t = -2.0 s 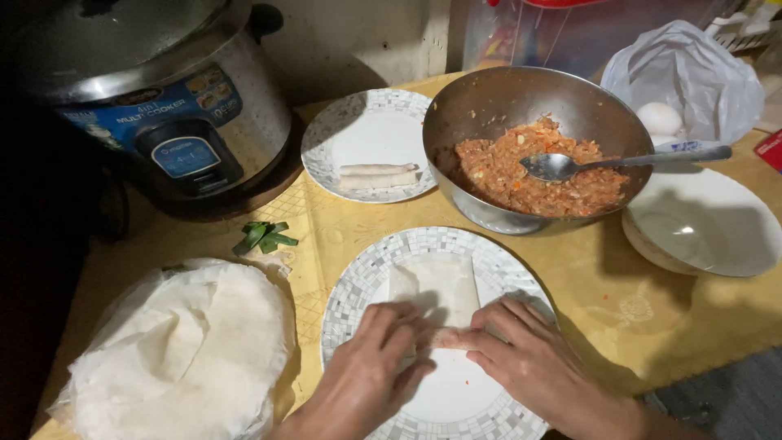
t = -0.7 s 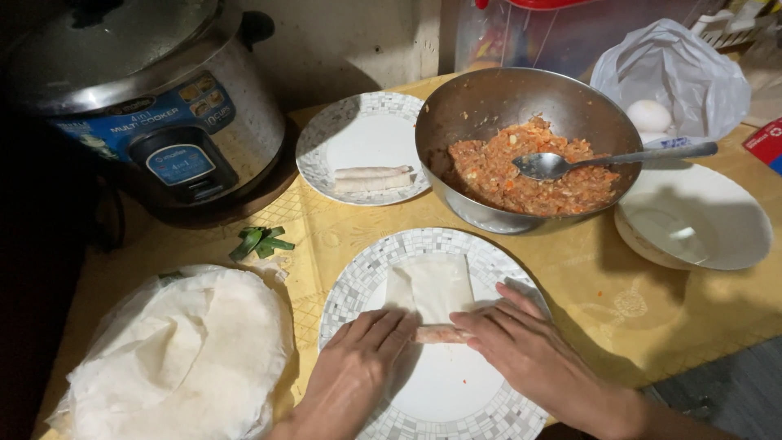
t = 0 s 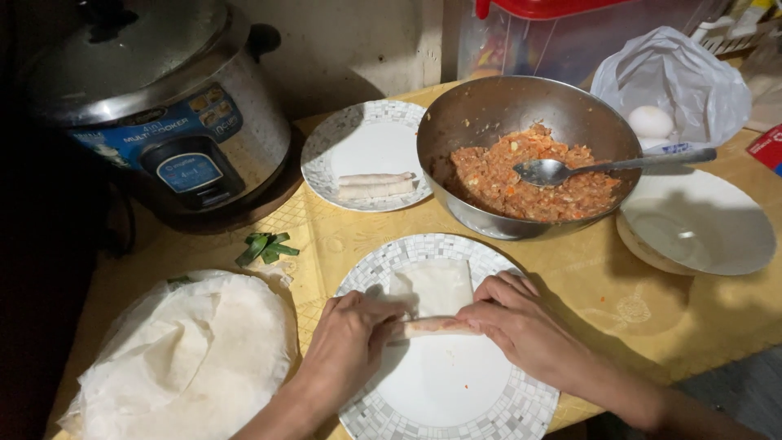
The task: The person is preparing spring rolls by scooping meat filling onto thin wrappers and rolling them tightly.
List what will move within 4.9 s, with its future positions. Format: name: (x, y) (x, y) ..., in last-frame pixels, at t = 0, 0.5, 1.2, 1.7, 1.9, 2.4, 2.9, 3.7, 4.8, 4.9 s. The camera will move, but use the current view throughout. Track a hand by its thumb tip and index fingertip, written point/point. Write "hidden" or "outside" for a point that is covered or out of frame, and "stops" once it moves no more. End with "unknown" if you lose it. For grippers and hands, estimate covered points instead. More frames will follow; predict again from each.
spring roll: (434, 318) (437, 314) (435, 311) (435, 306) (433, 304) (433, 296) (438, 294) (430, 291) (435, 280) (435, 280)
left hand: (395, 329)/(409, 306) (401, 333)/(416, 308) (402, 332)/(408, 311) (395, 319)/(405, 301) (396, 313)/(407, 290) (392, 315)/(404, 295) (395, 317)/(429, 284) (401, 310)/(404, 293) (405, 296)/(428, 261) (405, 293)/(424, 273)
right hand: (477, 323)/(458, 319) (466, 331)/(457, 311) (480, 324)/(457, 305) (477, 311)/(454, 294) (481, 308)/(457, 303) (481, 303)/(452, 290) (487, 304)/(450, 287) (470, 301)/(454, 289) (472, 296)/(441, 274) (473, 293)/(441, 271)

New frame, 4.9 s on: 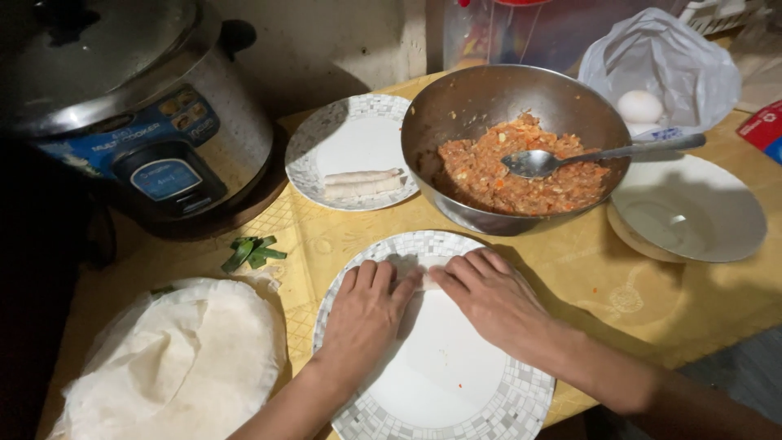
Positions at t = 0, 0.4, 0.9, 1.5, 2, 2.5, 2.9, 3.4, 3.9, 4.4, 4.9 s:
spring roll: (425, 280) (432, 278) (430, 279) (425, 282) (414, 281) (423, 277) (422, 272) (414, 264) (415, 269) (421, 282) (343, 147)
left hand: (395, 295)/(414, 273) (402, 300)/(418, 270) (396, 294)/(416, 269) (399, 300)/(417, 263) (394, 299)/(394, 280) (375, 312)/(399, 283) (376, 290)/(396, 285) (384, 278)/(404, 271) (404, 284)/(412, 255) (423, 316)/(423, 274) (330, 150)/(330, 151)
right hand: (464, 292)/(431, 271) (508, 315)/(448, 273) (678, 223)/(669, 216) (441, 301)/(414, 247) (434, 284)/(412, 242) (470, 288)/(443, 270) (461, 267)/(446, 262) (446, 268)/(429, 263) (448, 269)/(418, 258) (430, 289)/(425, 275) (442, 283)/(429, 252)

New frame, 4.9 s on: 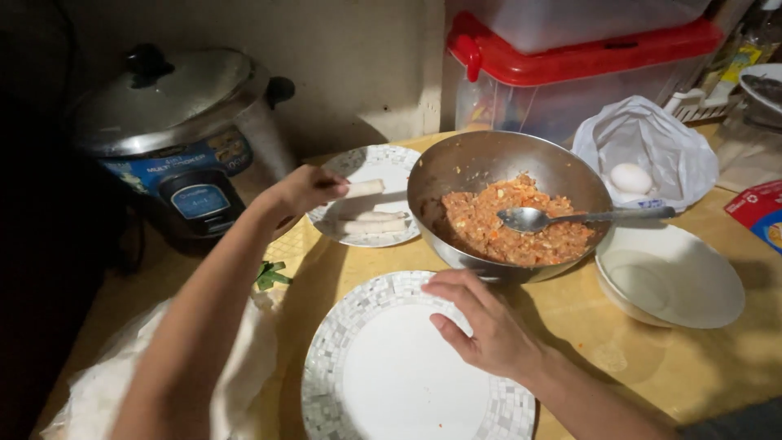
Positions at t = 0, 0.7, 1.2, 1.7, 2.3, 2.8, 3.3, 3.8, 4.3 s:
spring roll: (359, 189) (388, 206) (370, 211) stops
thin round spring roll wrapper: (128, 373) (128, 373) (128, 373) (162, 387) hidden (201, 372) (340, 379) (366, 360) (365, 358)
left hand: (347, 191)/(347, 191) (388, 206)/(400, 204) (282, 272)/(309, 233) (185, 318)/(176, 289) (274, 250)/(274, 253) (274, 207)/(284, 196) (323, 308)/(335, 295) (327, 288)/(335, 275) (329, 286)/(335, 273)
right hand: (433, 319)/(424, 290) (440, 314)/(423, 293) (445, 319)/(425, 296) (438, 321)/(422, 306) (358, 364)/(353, 248) (403, 282)/(397, 274) (455, 307)/(443, 317) (470, 308)/(458, 313) (470, 305)/(459, 304)

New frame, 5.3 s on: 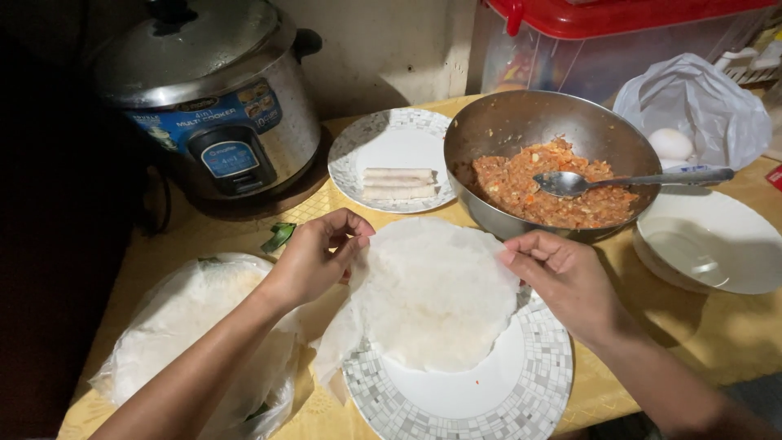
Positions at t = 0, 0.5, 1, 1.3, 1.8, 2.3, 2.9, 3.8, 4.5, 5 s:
thin round spring roll wrapper: (436, 295) (430, 297) (443, 301) (448, 314) (425, 301) (418, 301) (421, 296) (396, 314) (380, 298) (413, 310)
left hand: (362, 242)/(366, 242) (363, 238)/(366, 238) (381, 246)/(380, 229) (444, 292)/(434, 258) (406, 307)/(419, 271) (390, 277)/(400, 282) (409, 305)/(411, 288) (357, 270)/(379, 259) (318, 269)/(314, 241) (379, 270)/(394, 271)
right hand: (507, 257)/(501, 254) (495, 280)/(489, 266) (485, 261)/(479, 254) (443, 241)/(410, 257) (443, 269)/(441, 267) (430, 293)/(430, 288) (423, 307)/(422, 296) (467, 289)/(429, 257) (455, 280)/(433, 273) (444, 274)/(437, 263)

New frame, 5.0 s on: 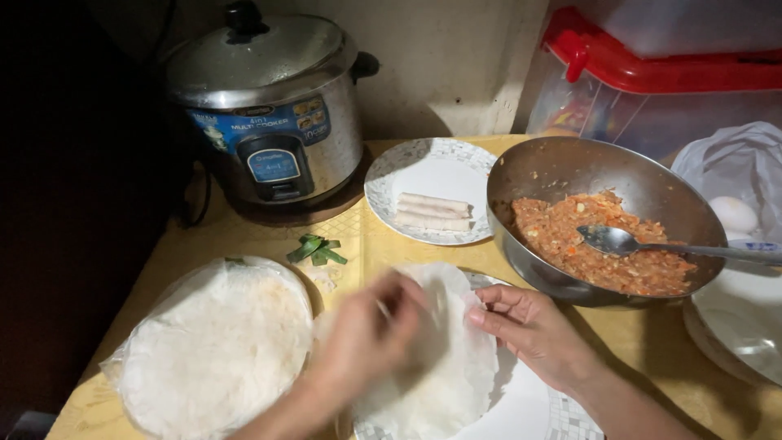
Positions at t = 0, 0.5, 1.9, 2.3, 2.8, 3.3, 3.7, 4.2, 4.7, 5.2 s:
thin round spring roll wrapper: (434, 352) (425, 359) (436, 372) (436, 371) (441, 374) (446, 374) (453, 386) (453, 387) (454, 384) (462, 377)
left hand: (408, 306)/(424, 309) (465, 347)/(446, 360) (435, 350)/(419, 359) (485, 364)/(428, 360) (428, 322)/(408, 353) (416, 331)/(416, 322) (454, 334)/(449, 334) (471, 346)/(444, 333) (418, 327)/(415, 334) (444, 347)/(433, 353)
right hand: (472, 318)/(466, 306) (459, 342)/(447, 315) (469, 346)/(455, 317) (454, 358)/(454, 355) (465, 335)/(470, 341) (472, 330)/(471, 318) (459, 338)/(459, 336) (461, 348)/(452, 326) (476, 335)/(467, 313) (464, 340)/(467, 299)

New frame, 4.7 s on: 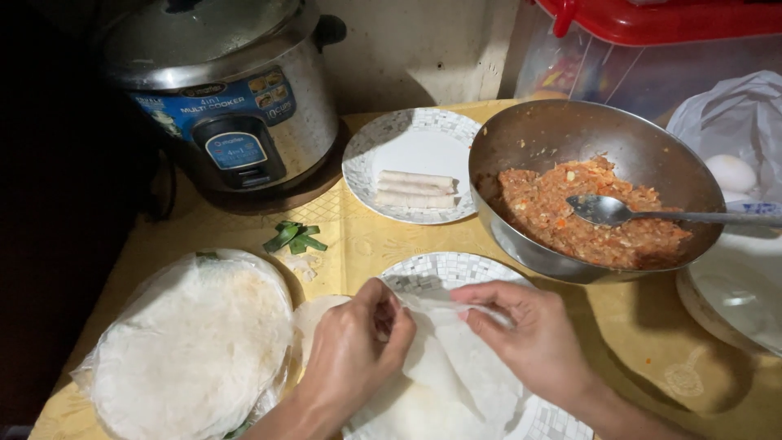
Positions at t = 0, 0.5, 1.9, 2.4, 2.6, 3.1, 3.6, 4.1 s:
thin round spring roll wrapper: (440, 370) (447, 364) (433, 354) (394, 335) (406, 356) (419, 355) (409, 366) (427, 362)
left hand: (401, 314)/(398, 321) (427, 335)/(416, 343) (393, 344)/(370, 373) (387, 309)/(377, 294) (399, 310)/(403, 308) (389, 308)/(403, 298) (421, 309)/(413, 293) (415, 316)/(414, 325)
right hand: (462, 318)/(452, 296) (448, 326)/(451, 283) (449, 368)/(431, 328) (409, 311)/(410, 310) (412, 332)/(419, 313) (432, 307)/(465, 326) (420, 323)/(458, 339) (420, 317)/(429, 294)

